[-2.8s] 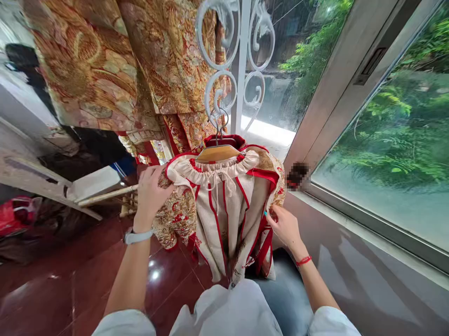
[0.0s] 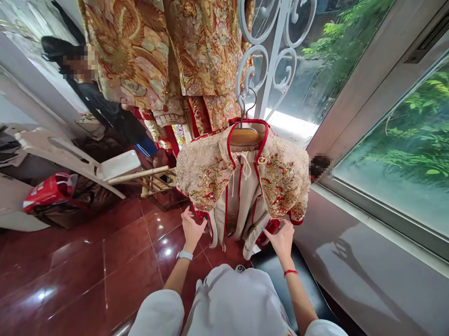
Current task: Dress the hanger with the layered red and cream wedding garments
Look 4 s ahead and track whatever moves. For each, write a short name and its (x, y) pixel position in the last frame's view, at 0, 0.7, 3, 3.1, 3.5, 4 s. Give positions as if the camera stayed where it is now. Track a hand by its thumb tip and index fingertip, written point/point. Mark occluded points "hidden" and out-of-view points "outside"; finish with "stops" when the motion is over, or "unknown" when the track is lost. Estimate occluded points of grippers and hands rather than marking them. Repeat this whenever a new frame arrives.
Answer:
left hand: (203, 218)/(191, 208) (234, 238)/(236, 234) (239, 238)/(236, 241) (240, 237)/(236, 239) (240, 241)/(237, 244) (241, 241)/(238, 244)
right hand: (268, 225)/(281, 220) (252, 241)/(253, 246) (244, 242)/(245, 242) stops

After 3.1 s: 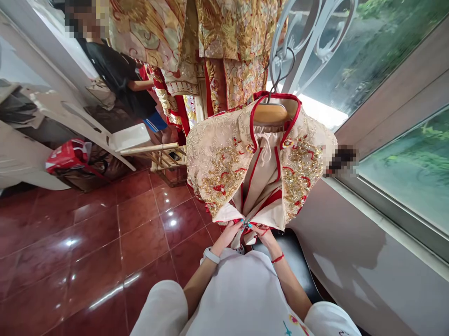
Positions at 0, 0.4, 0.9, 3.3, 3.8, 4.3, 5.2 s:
left hand: (245, 222)/(240, 223) (244, 225)/(241, 228) (245, 226)/(242, 228) (243, 224)/(240, 231) (242, 224)/(241, 233) (243, 226)/(241, 232) (245, 206)/(245, 211)
right hand: (248, 227)/(249, 228) (247, 227)/(250, 230) (247, 226)/(248, 229) (243, 222)/(248, 232) (243, 223)/(249, 230) (243, 218)/(250, 226) (246, 208)/(250, 216)

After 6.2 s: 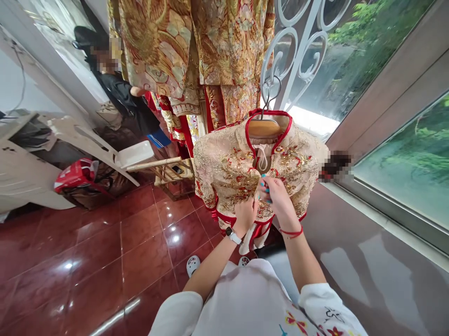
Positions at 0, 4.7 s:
cream and gold embroidered jacket with red trim: (258, 175) (246, 167)
left hand: (254, 201)/(253, 204) (316, 149)/(311, 146)
right hand: (257, 181)/(263, 190) (274, 204)/(271, 206)

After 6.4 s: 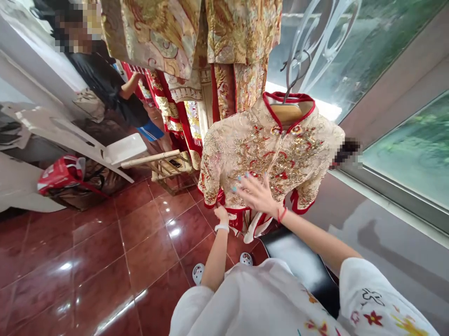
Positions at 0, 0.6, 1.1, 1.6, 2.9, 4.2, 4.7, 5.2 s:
cream and gold embroidered jacket with red trim: (270, 161) (261, 159) (260, 162) (263, 164) (263, 159) (272, 160) (273, 162) (264, 162)
left hand: (228, 203)/(225, 199) (239, 201)/(244, 188) (330, 139)/(336, 126) (339, 138)/(337, 130) (343, 144)/(333, 143) unknown
right hand: (242, 194)/(233, 188) (279, 208)/(275, 195) (316, 193)/(311, 194) (386, 206)/(379, 211) (285, 195)/(291, 188) (215, 132)/(215, 123) (240, 182)/(223, 177) (283, 197)/(285, 197)

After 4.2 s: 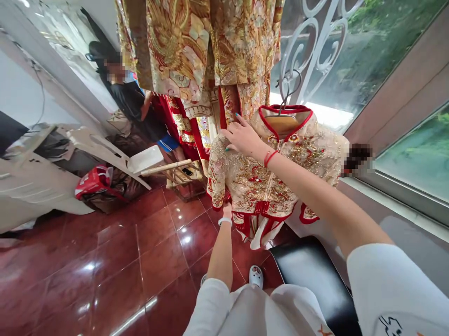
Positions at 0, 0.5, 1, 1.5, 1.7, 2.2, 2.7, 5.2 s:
cream and gold embroidered jacket with red trim: (274, 166) (277, 168) (271, 168) (272, 167) (271, 164) (275, 169) (293, 177) (286, 178)
right hand: (220, 142)/(220, 134) (245, 187)/(228, 182) (290, 204)/(293, 203) (275, 207)/(275, 194) (271, 195)/(267, 184) (297, 188)/(291, 177) (339, 124)/(332, 129) (290, 267)/(293, 270)

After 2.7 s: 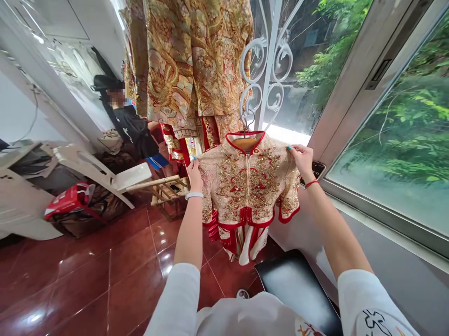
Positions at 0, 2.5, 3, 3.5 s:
left hand: (196, 154)/(199, 161) (236, 203)/(239, 195) (244, 163)/(247, 158) (243, 177)/(246, 177)
right hand: (288, 146)/(287, 149) (266, 276)/(270, 280) unknown

